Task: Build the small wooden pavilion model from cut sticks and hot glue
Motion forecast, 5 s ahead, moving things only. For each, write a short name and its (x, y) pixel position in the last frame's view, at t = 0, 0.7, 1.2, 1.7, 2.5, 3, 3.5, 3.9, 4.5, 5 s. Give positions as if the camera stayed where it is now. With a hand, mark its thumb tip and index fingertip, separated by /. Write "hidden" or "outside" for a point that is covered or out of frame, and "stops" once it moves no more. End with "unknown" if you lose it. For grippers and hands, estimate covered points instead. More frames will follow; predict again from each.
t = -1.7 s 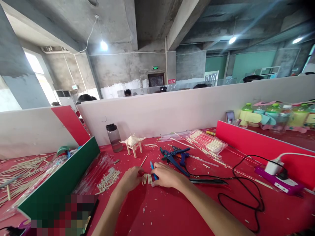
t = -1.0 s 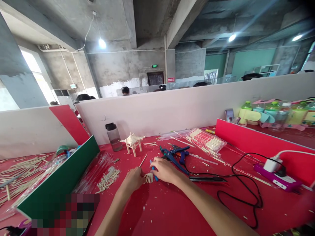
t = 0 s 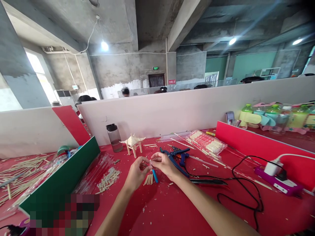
short wooden stick bundle: (150, 164) (151, 164) (150, 164) (150, 165) (144, 177) (145, 178) (146, 178) (145, 179) (151, 166) (151, 166)
left hand: (151, 166)/(149, 163) (152, 171)/(149, 156) (151, 171)/(150, 158) (150, 170)/(149, 159) (144, 184)/(147, 171) (144, 186)/(148, 172) (144, 186)/(148, 170) (144, 185)/(148, 173) (151, 172)/(153, 159) (151, 172)/(151, 158)
right hand: (149, 162)/(152, 159) (150, 162)/(154, 157) (150, 163)/(153, 157) (150, 163)/(152, 158) (155, 175)/(149, 168) (151, 183)/(149, 173) (151, 184)/(147, 175) (151, 184)/(148, 175) (149, 166)/(150, 168) (150, 166)/(151, 168)

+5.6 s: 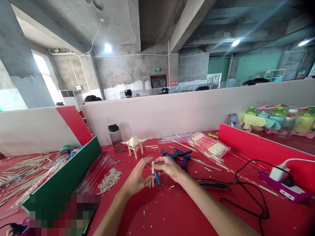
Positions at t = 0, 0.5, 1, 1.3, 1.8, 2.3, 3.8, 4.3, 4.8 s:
short wooden stick bundle: (153, 167) (153, 169) (153, 169) (151, 168) (149, 164) stops
blue hot glue gun: (185, 158) (185, 158) (185, 158) (185, 158) (185, 158) (182, 154) (168, 151) (165, 155) (165, 154)
left hand: (154, 175)/(153, 160) (155, 176)/(154, 163) (154, 176)/(153, 165) (153, 174)/(152, 163) (150, 168)/(149, 160) stops
right hand: (152, 167)/(153, 166) (152, 168)/(152, 169) (151, 170)/(153, 172) (152, 164)/(153, 166) (182, 157)/(185, 160) (181, 162)/(188, 167) (166, 156)/(167, 159) (163, 157)/(166, 163) (163, 157)/(168, 164)

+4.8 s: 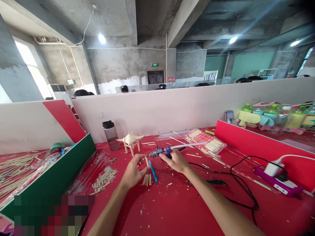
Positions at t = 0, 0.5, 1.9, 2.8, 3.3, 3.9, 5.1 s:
left hand: (149, 165)/(147, 158) (148, 164)/(146, 157) (148, 165)/(147, 156) (151, 165)/(148, 156) (152, 166)/(150, 154) (142, 158)/(142, 161) (136, 153)/(134, 164)
right hand: (160, 154)/(165, 161) (160, 155)/(165, 161) (160, 155)/(165, 162) (155, 159)/(158, 159) (150, 161)/(153, 163) (151, 159)/(154, 161) (149, 163)/(152, 164)

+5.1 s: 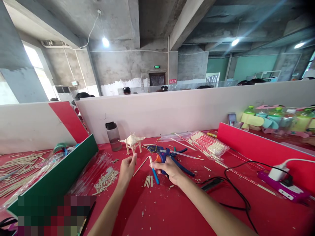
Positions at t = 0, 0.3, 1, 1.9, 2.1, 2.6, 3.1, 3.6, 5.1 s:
short wooden stick bundle: (151, 161) (152, 160) (151, 162) (143, 159) (143, 159) (144, 160) stops
blue hot glue gun: (162, 153) (164, 153) (163, 153) (168, 147) (168, 150) (165, 153) stops
left hand: (138, 154)/(136, 165) (151, 165)/(149, 155) (152, 168)/(150, 157) (145, 164)/(142, 156) stops
right hand: (151, 165)/(154, 166) (152, 163)/(154, 164) (152, 164)/(152, 163) (167, 145)/(162, 152) (166, 150)/(166, 159) (162, 155)/(167, 163) stops

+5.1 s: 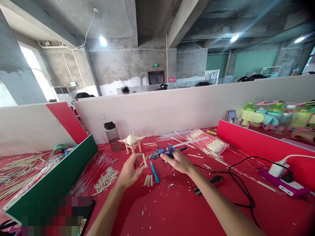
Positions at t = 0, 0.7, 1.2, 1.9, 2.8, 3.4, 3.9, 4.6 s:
short wooden stick bundle: (145, 160) (144, 159) (144, 159) (144, 158) (146, 161) (150, 164) stops
blue hot glue gun: (163, 153) (164, 152) (164, 152) (172, 144) (177, 153) stops
left hand: (145, 165)/(143, 157) (145, 164)/(143, 156) (145, 164)/(143, 156) (145, 163)/(142, 156) (147, 167)/(145, 158) (152, 171)/(150, 160) stops
right hand: (161, 155)/(166, 162) (162, 154)/(167, 163) (163, 154)/(167, 163) (172, 153)/(175, 153) (179, 160)/(182, 159) (154, 165)/(151, 165) stops

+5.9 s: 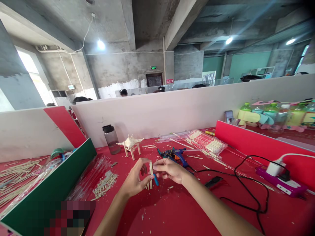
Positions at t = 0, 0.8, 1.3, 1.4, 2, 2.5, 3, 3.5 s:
short wooden stick bundle: (151, 168) (152, 168) (152, 168) (152, 168) (152, 168) (152, 168) (151, 168) (140, 182)
left hand: (152, 176)/(150, 163) (154, 176)/(151, 164) (154, 175)/(152, 163) (154, 176)/(152, 163) (154, 175)/(152, 163) (154, 176)/(152, 162) (152, 174)/(150, 162) (139, 191)/(142, 179)
right hand: (152, 168)/(151, 171) (153, 168)/(151, 171) (153, 168)/(151, 170) (154, 168)/(152, 170) (153, 168)/(151, 169) (153, 168)/(151, 170) (153, 167)/(152, 169) (157, 161)/(155, 162)

